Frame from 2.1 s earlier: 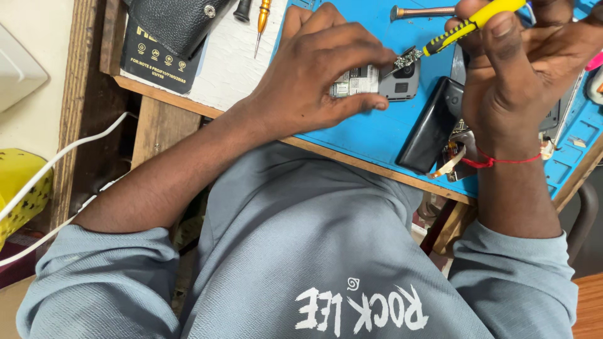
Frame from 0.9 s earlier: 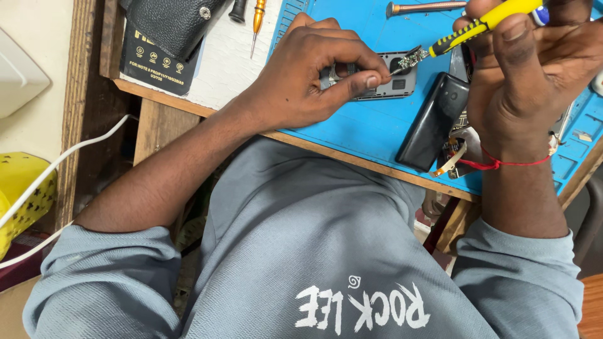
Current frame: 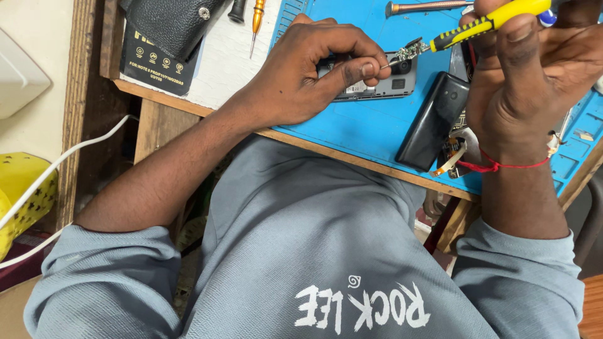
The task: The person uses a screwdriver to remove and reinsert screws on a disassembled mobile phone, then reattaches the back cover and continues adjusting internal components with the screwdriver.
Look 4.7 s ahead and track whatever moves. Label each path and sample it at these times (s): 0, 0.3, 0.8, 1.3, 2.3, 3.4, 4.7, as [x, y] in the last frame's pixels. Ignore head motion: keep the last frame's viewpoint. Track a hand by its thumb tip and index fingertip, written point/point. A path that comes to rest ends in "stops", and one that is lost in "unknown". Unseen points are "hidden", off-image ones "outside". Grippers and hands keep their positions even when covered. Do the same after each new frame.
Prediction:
yellow and black screwdriver: [496, 19] [499, 18] [496, 17] [496, 21] [504, 41] [478, 43] [433, 53]
grey phone with back cover off: [369, 81] [369, 81] [369, 81] [369, 81] [369, 81] [362, 87] [357, 86]
left hand: [377, 73]/[379, 72] [376, 71]/[379, 69] [373, 70]/[377, 74] [374, 72]/[375, 78] [368, 72]/[376, 71] [363, 115]/[363, 67] [362, 115]/[356, 70]
right hand: [512, 21]/outside [513, 20]/[524, 4] [516, 18]/[521, 8] [516, 22]/[521, 9] [513, 47]/[534, 29] [461, 52]/[494, 36] [420, 61]/[472, 45]

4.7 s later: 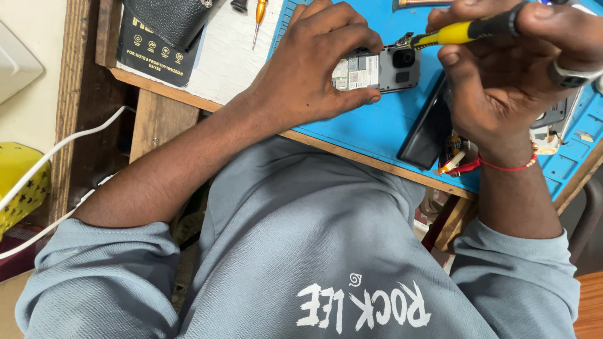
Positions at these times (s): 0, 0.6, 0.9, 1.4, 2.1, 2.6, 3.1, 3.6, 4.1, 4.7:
yellow and black screwdriver: [464, 32] [460, 1] [468, 8] [458, 12] outside [437, 2] [450, 4] outside outside [432, 7]
left hand: [376, 102]/[372, 53] [376, 97]/[363, 53] [381, 98]/[362, 57] [379, 99]/[360, 60] [376, 94]/[352, 55] [372, 95]/[353, 51] [377, 99]/[356, 50] [380, 100]/[351, 51] [377, 102]/[350, 51] [370, 99]/[344, 53]
right hand: [446, 42]/[514, 20] [446, 29]/outside [439, 31]/outside [437, 35]/outside [436, 28]/outside [427, 28]/outside [430, 35]/outside [429, 38]/outside [423, 36]/outside [425, 39]/outside

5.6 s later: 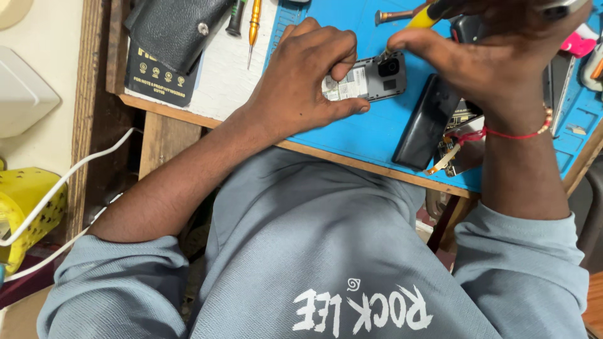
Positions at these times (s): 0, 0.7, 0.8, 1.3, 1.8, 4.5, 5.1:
yellow and black screwdriver: [427, 17] [411, 24] [423, 20] [424, 21] [423, 25] [419, 11] [408, 30]
grey phone with back cover off: [364, 79] [361, 79] [361, 78] [360, 81] [360, 82] [358, 94] [358, 94]
right hand: [412, 38]/outside [410, 49]/[454, 1] [409, 48]/outside [403, 45]/outside [404, 45]/outside [416, 41]/outside [407, 53]/[439, 15]

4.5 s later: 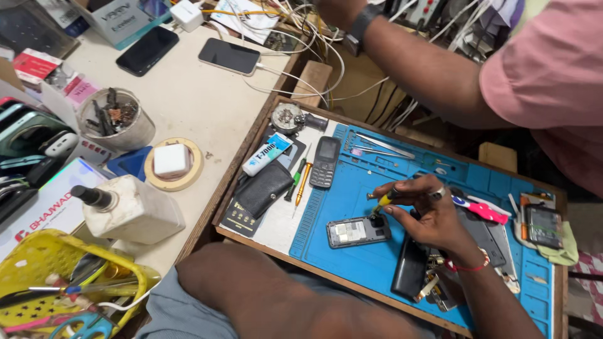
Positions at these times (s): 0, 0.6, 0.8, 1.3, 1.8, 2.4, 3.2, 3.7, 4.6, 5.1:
yellow and black screwdriver: [387, 198] [383, 206] [386, 204] [385, 211] [381, 213] [386, 209] [387, 204] [392, 204] [399, 206] [392, 208]
right hand: [390, 211]/[399, 191] [386, 217]/[396, 200] [381, 217]/[393, 197] [390, 224]/[403, 206] [385, 226]/[398, 207] [380, 224]/[399, 200] [376, 219]/[391, 195] [382, 218]/[402, 198] [391, 219]/[408, 198] [388, 223]/[407, 200]

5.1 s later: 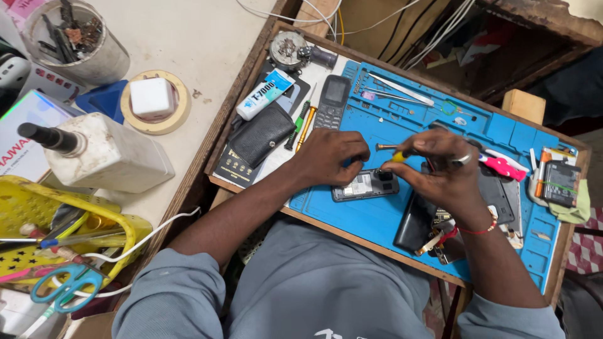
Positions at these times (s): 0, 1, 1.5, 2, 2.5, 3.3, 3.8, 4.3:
yellow and black screwdriver: [399, 156] [393, 158] [396, 154] [403, 153] [402, 152] [412, 146] [422, 143] [418, 150]
left hand: [357, 162]/[362, 158] [370, 210]/[363, 170] [365, 209]/[357, 169] [341, 166]/[356, 160] [347, 169]/[348, 165] [357, 165]/[355, 160] [352, 167]/[354, 161] [351, 169]/[354, 163]
right hand: [393, 172]/[419, 147] [393, 175]/[414, 149] [389, 168]/[414, 143] [390, 166]/[421, 144] [398, 160]/[427, 138] [406, 150]/[440, 135] [421, 147]/[448, 129] [417, 154]/[440, 138]

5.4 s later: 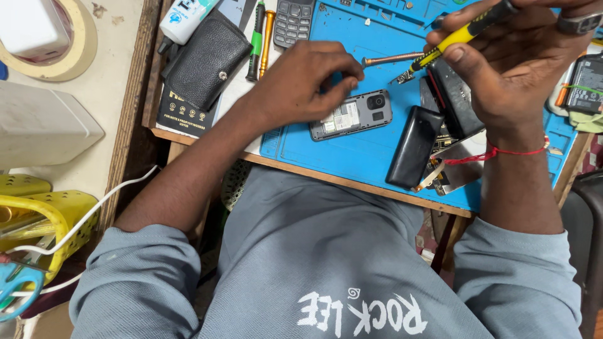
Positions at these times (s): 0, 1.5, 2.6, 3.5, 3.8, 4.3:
yellow and black screwdriver: [459, 38] [478, 29] [483, 25] [477, 15] [477, 13] [484, 23]
left hand: [354, 83]/[355, 78] [377, 94]/[379, 90] [370, 76]/[381, 85] [364, 69]/[379, 80] [365, 69]/[379, 80] [366, 77]/[381, 79]
right hand: [455, 52]/[505, 17] [478, 37]/[516, 3] [496, 30]/outside [490, 16]/outside [490, 20]/outside [489, 35]/[528, 8]

